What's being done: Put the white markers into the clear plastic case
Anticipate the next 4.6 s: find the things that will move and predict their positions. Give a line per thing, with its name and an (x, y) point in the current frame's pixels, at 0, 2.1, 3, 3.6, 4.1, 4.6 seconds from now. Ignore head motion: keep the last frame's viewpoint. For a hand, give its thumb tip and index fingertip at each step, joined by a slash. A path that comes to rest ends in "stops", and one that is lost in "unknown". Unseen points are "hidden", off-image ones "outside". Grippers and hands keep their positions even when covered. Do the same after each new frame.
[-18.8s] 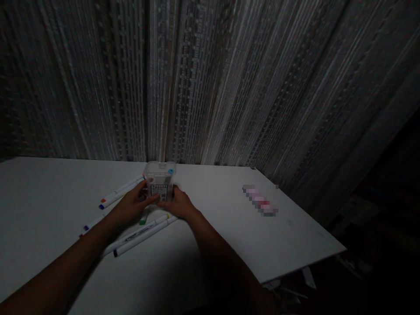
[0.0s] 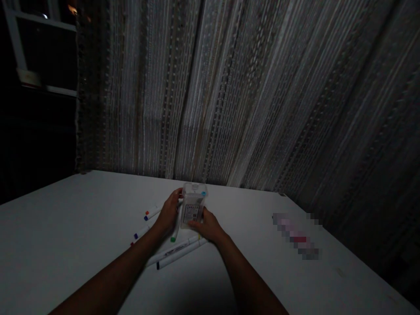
clear plastic marker case: (193, 206) (193, 212) (192, 212) (190, 214) stops
white marker with pink cap: hidden hidden (164, 220) (187, 172) (196, 199) (190, 207)
left hand: (178, 193)/(186, 191) (191, 217)/(190, 203) (166, 228)/(168, 228) (181, 157)/(174, 156) (200, 194)/(198, 192) (196, 206)/(198, 191)
right hand: (189, 223)/(193, 208) (191, 225)/(193, 211) (191, 230)/(198, 209) (191, 230)/(197, 214) (186, 236)/(191, 217) (185, 235)/(190, 216)

